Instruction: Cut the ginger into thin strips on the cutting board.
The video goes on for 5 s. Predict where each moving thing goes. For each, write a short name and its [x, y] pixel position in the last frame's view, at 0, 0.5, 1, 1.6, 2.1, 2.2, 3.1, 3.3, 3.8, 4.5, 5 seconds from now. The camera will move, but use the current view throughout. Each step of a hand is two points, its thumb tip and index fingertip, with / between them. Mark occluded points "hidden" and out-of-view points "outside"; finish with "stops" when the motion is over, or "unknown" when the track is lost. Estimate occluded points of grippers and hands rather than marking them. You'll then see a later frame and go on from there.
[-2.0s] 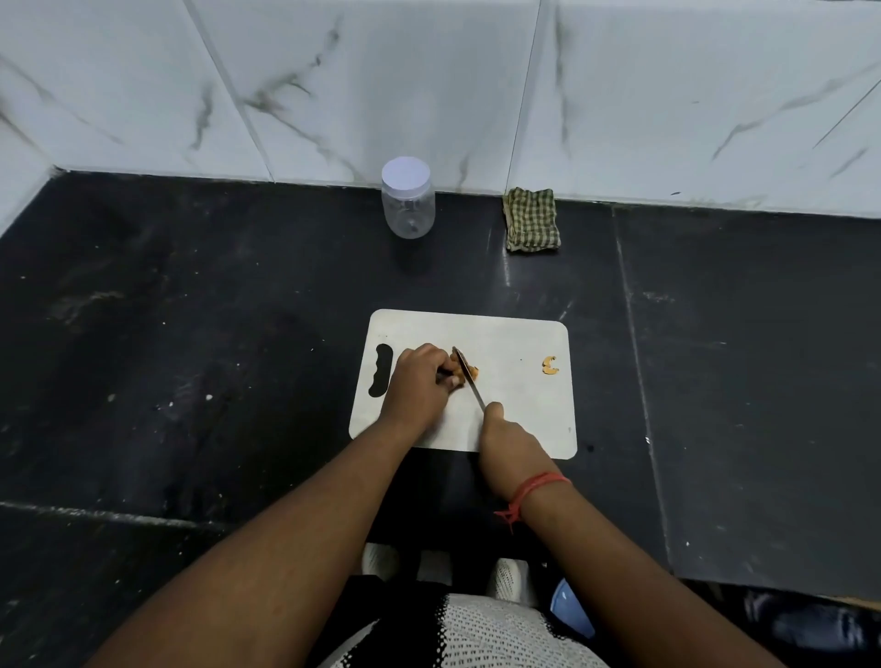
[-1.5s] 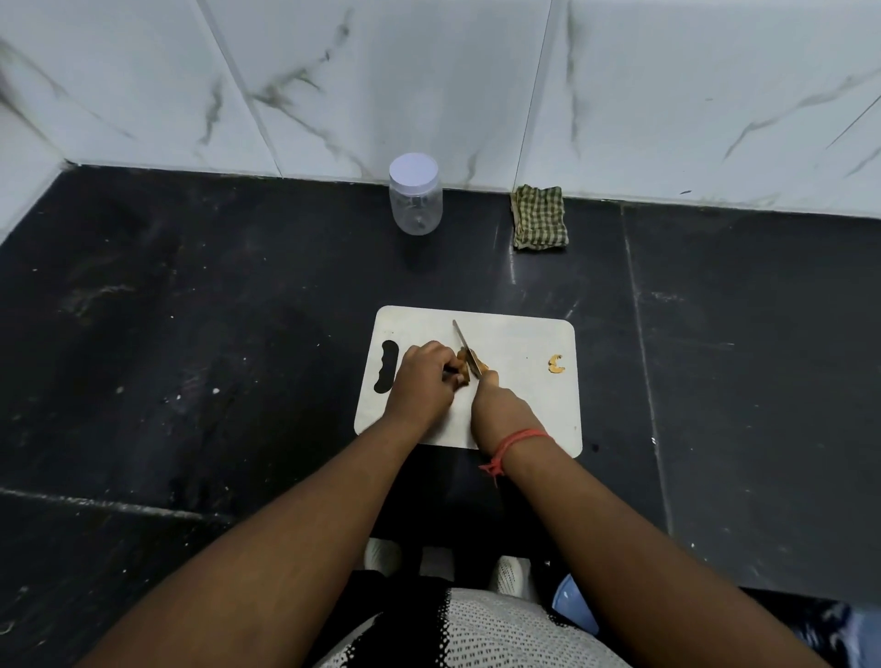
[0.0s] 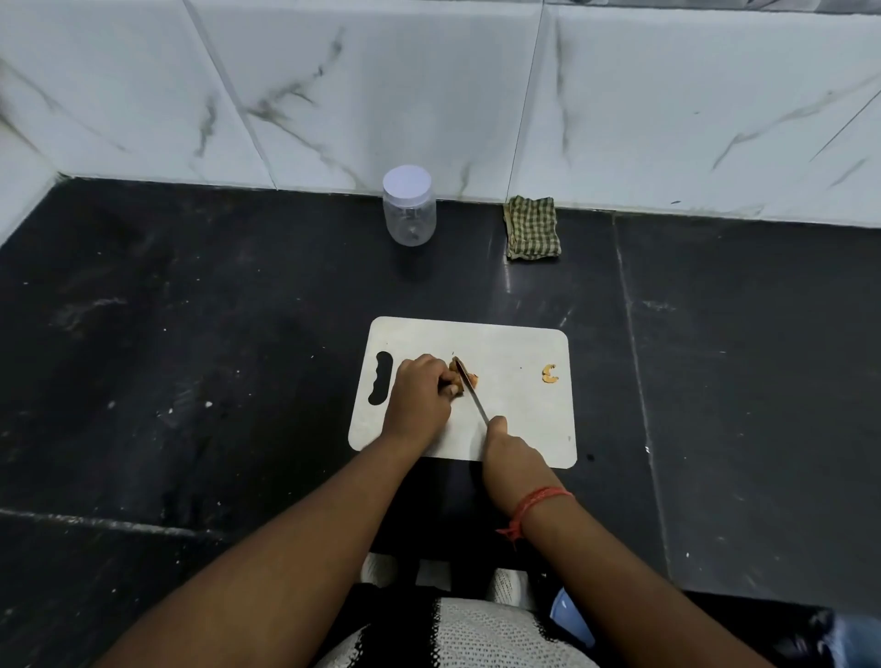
kitchen knife: [476, 399] [478, 398] [490, 386] [509, 369] [528, 366] [531, 368] [524, 377] [513, 383] [501, 392] [496, 397] [493, 398]
ginger piece: [463, 377] [465, 378] [469, 374] [473, 380] [497, 394] [494, 396] [489, 392] [488, 393] [484, 389] [485, 397] [485, 397]
left hand: [450, 386]/[450, 388] [449, 385]/[451, 388] [447, 376]/[449, 370] [459, 388]/[468, 376] [475, 388]/[485, 394] [468, 392]/[475, 398] [482, 399]/[473, 390] [474, 401]/[467, 393] [484, 392]/[468, 397] [483, 403]/[482, 379] [482, 404]/[480, 383]
right hand: [504, 449]/[494, 434] [507, 447]/[495, 436] [508, 441]/[503, 438] [509, 413]/[513, 417] [524, 407]/[525, 409] [527, 407]/[529, 409] [525, 419]/[528, 423] [522, 433]/[518, 427] [514, 442]/[506, 431] [503, 437]/[500, 428] [506, 444]/[497, 436]

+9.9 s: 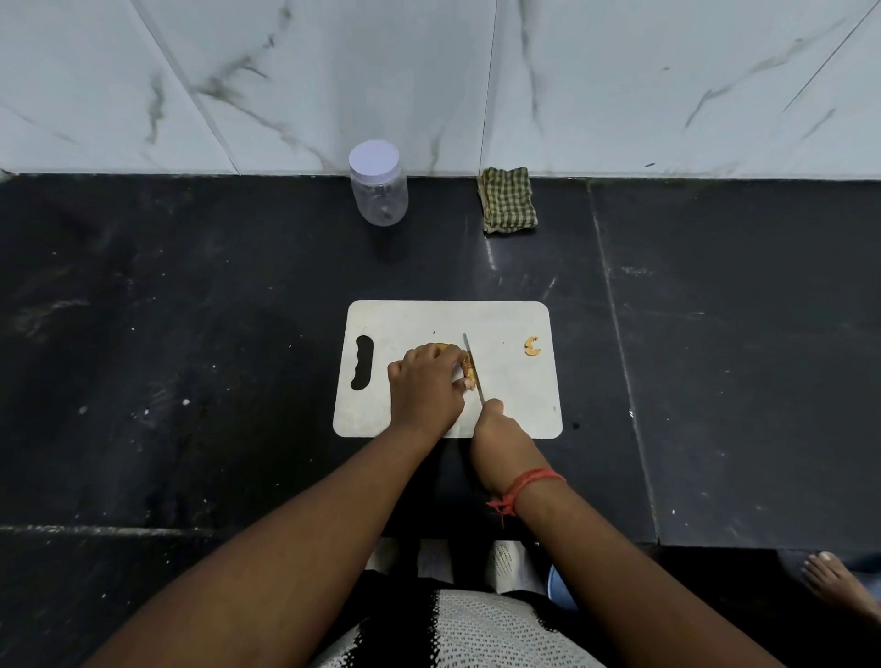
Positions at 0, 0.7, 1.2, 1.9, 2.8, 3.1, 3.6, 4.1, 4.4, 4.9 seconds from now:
kitchen knife: [478, 381] [483, 396] [484, 402] [486, 410] [506, 419] [505, 405] [484, 392] stops
right hand: [491, 428]/[484, 424] [504, 447]/[492, 440] [511, 464]/[496, 450] [511, 476]/[497, 459] [524, 480]/[518, 475] [522, 461]/[518, 458] [502, 442]/[496, 442] [501, 442]/[491, 439] stops

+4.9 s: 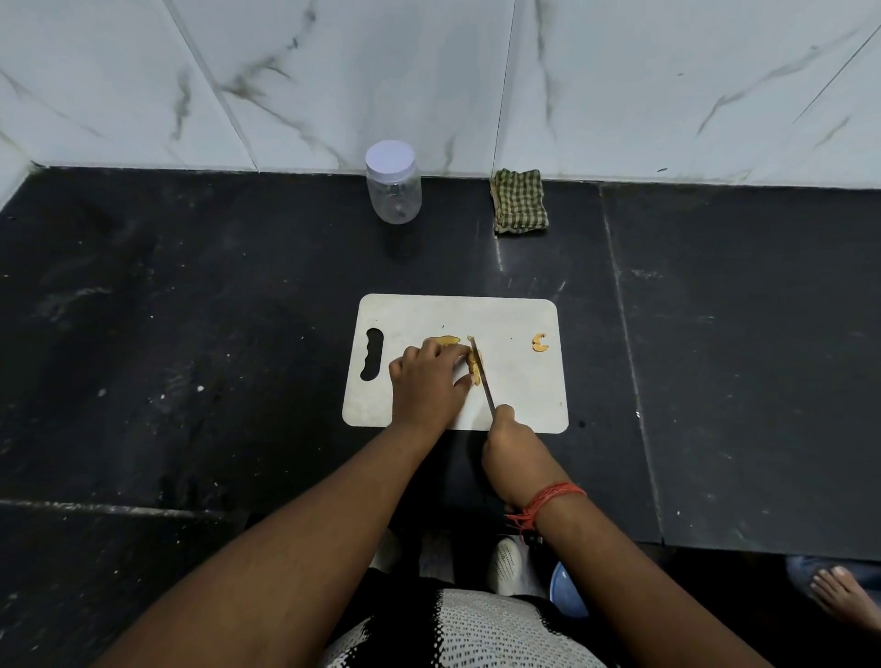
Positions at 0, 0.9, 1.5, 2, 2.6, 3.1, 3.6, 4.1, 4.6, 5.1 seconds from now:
kitchen knife: [486, 386] [485, 388] [489, 399] [491, 408] [502, 429] [497, 400] [483, 362] [510, 369] [498, 369] [521, 375]
right hand: [505, 438]/[495, 432] [505, 439]/[493, 430] [510, 456]/[498, 444] [517, 470]/[506, 448] [529, 494]/[519, 474] [519, 459]/[511, 452] [506, 407]/[497, 402] [533, 414]/[523, 409] [524, 408]/[516, 402] [539, 424]/[530, 419]

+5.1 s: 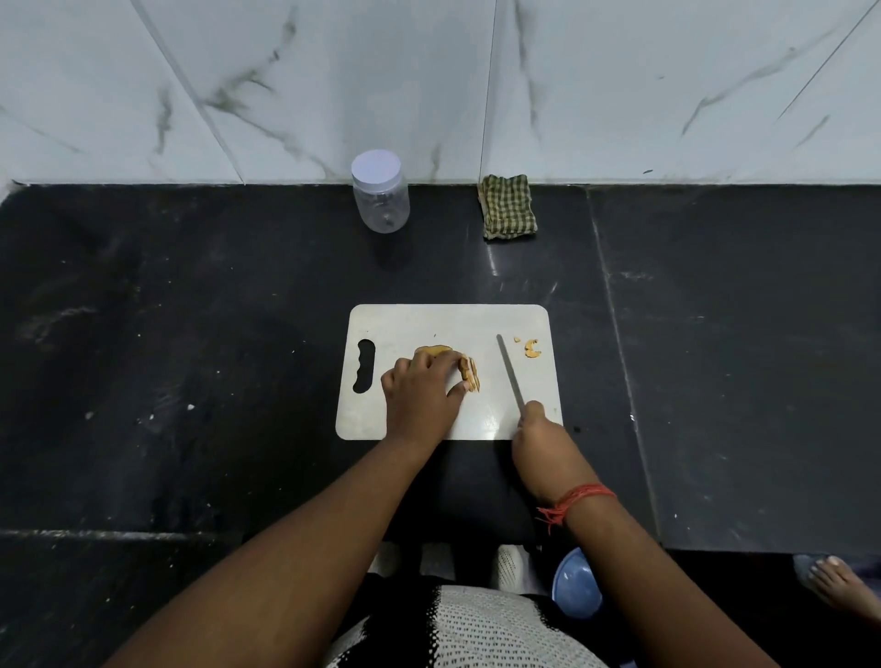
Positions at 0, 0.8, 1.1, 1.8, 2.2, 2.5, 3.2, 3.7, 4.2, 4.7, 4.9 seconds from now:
kitchen knife: [515, 383] [484, 393] [476, 385] [478, 384] [477, 383] [476, 382] [489, 389] [503, 381] [492, 394] [482, 391] [482, 391]
thin ginger strip: [475, 373] [475, 373] [475, 373] [475, 373] [475, 373] [475, 373] [480, 364] [489, 355] stops
right hand: [534, 431]/[525, 426] [502, 439]/[496, 436] [494, 437]/[485, 426] [493, 433]/[486, 425] [493, 434]/[485, 427] [491, 430]/[483, 424] [511, 441]/[499, 432] [521, 435]/[513, 434] [510, 442]/[504, 441] [503, 438]/[495, 434] [502, 439]/[495, 432]

